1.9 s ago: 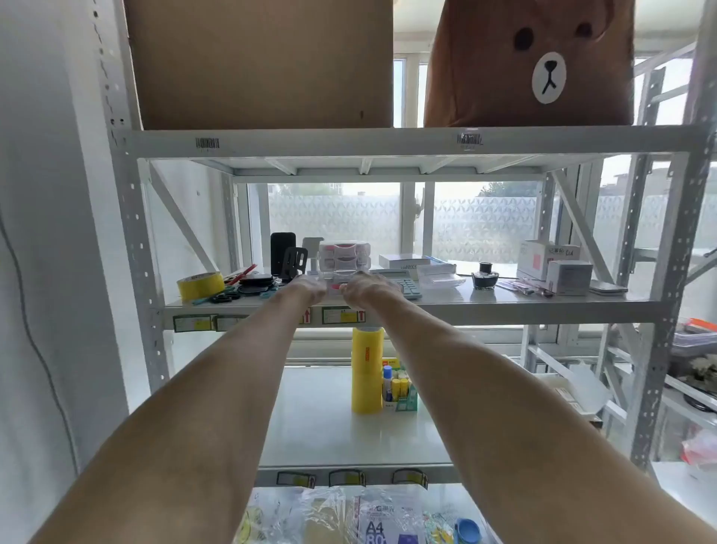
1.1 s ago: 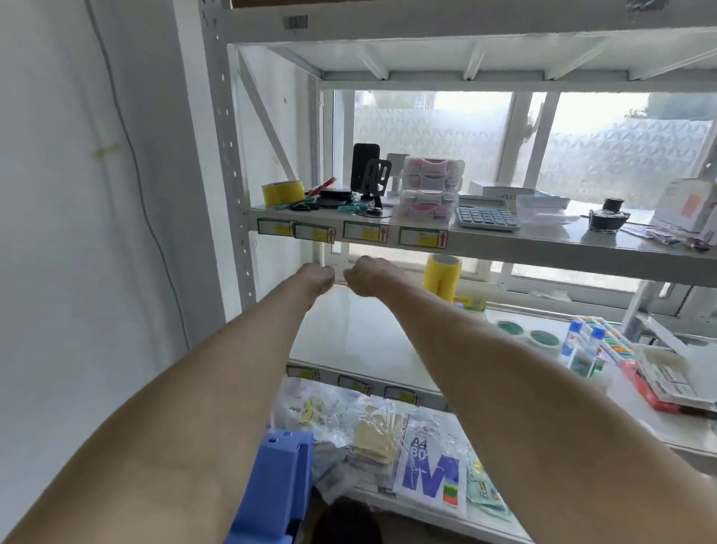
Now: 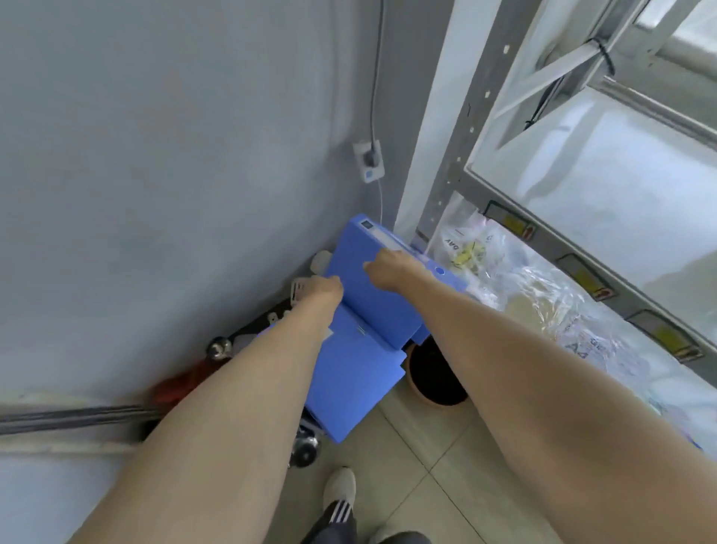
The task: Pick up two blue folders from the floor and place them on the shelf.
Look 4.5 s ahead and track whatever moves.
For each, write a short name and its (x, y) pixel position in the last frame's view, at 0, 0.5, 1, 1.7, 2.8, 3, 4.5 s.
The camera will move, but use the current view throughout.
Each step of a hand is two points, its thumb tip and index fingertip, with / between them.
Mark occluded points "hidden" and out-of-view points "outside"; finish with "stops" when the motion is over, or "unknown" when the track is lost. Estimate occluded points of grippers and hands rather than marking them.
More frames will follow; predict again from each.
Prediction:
thin blue folder with red logo: (347, 374) (347, 374) (334, 365) (340, 350) (458, 206) (548, 150) (588, 87)
thick blue folder with green logo: (370, 286) (370, 286) (373, 284) (376, 287) (542, 187) (651, 149) (643, 105)
left hand: (333, 280)/(327, 285) (313, 320)/(291, 333) (291, 342)/(269, 375) (318, 316)/(312, 331) (535, 204)/(498, 164) (632, 182)/(618, 118) (680, 54)/(643, 36)
right hand: (377, 265)/(378, 275) (373, 275)/(378, 278) (383, 253)/(393, 224) (376, 275)/(389, 251) (526, 210)/(614, 181) (611, 182)/outside (636, 105)/(710, 98)

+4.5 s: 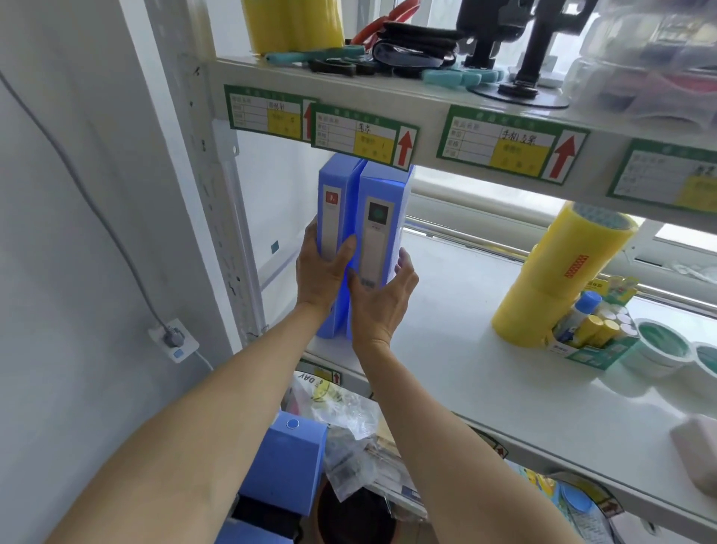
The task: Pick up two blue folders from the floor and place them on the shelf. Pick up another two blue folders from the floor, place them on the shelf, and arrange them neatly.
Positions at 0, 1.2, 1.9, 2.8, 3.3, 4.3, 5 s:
thick blue folder with green logo: (249, 534) (249, 534) outside outside (71, 513) (418, 373) (426, 278)
thick blue folder with green logo: (286, 462) (286, 462) (241, 462) (196, 481) (120, 486) (528, 394) (488, 285)
left hand: (356, 234)/(334, 218) (180, 505)/(170, 523) outside (130, 533)/outside (84, 505)/(21, 517) (474, 455)/(396, 384) (464, 280)/(411, 249)
right hand: (354, 265)/(401, 249) (231, 459)/(243, 450) (249, 429)/(251, 400) (212, 473)/(232, 426) (161, 476)/(201, 434) (458, 440)/(545, 446) (449, 292)/(492, 286)

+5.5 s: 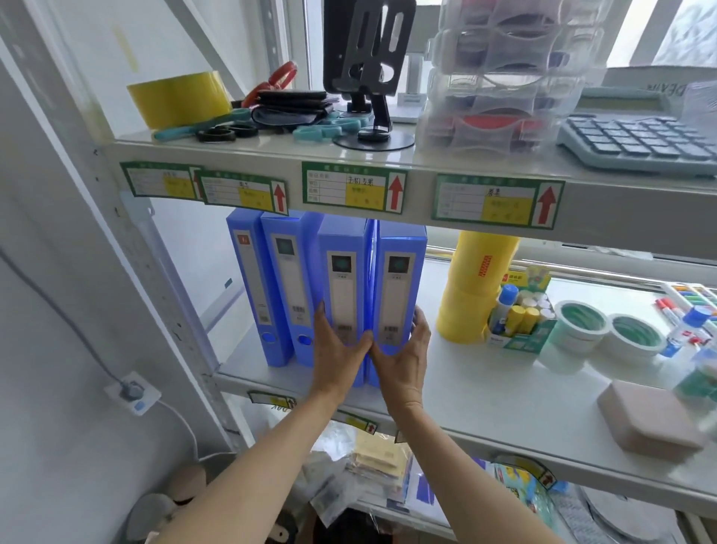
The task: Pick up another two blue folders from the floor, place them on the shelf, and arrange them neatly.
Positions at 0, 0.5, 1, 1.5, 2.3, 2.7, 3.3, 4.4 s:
thin blue folder with red logo: (258, 289) (258, 289) (258, 289) (269, 284) (279, 290) (277, 286) (276, 288) (261, 291)
left hand: (370, 330)/(326, 295) (354, 339)/(334, 314) (316, 367)/(297, 353) (303, 343)/(292, 309) (308, 339)/(296, 308) (309, 334)/(309, 312) (290, 320)/(299, 306) (261, 286)/(259, 285)
right hand: (363, 333)/(412, 307) (359, 358)/(398, 320) (359, 362)/(408, 324) (346, 367)/(372, 325) (354, 362)/(381, 328) (354, 362)/(379, 326) (352, 363)/(376, 329) (365, 348)/(412, 316)

